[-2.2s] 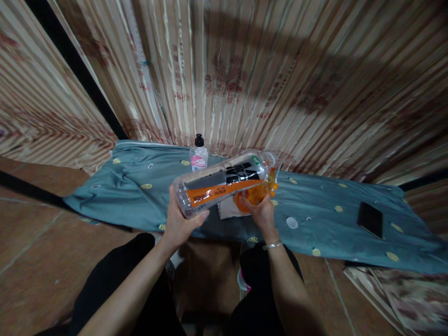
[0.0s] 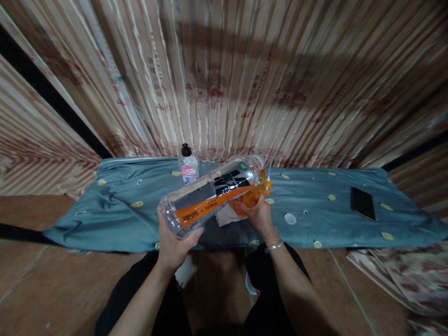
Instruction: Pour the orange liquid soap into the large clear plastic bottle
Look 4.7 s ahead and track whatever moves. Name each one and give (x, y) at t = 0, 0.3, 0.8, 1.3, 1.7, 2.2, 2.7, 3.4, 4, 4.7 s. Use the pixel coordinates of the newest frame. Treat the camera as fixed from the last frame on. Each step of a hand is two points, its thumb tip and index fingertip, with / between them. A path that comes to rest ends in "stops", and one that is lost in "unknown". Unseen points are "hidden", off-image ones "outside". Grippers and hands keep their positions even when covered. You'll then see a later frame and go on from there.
left hand: (203, 223)/(181, 208) (201, 223)/(180, 206) (199, 224)/(180, 205) (198, 225)/(180, 209) (198, 225)/(181, 210) (203, 228)/(178, 198) (203, 229)/(179, 200) (203, 228)/(181, 201) (203, 227)/(181, 202) (198, 226)/(175, 202)

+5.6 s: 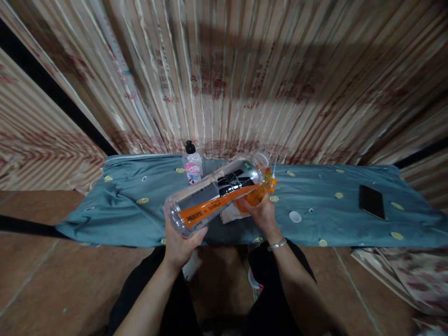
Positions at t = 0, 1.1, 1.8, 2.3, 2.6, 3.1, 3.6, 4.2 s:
left hand: (205, 223)/(186, 204) (201, 224)/(181, 203) (202, 224)/(181, 203) (201, 225)/(178, 200) (201, 225)/(178, 199) (202, 224)/(180, 201) stops

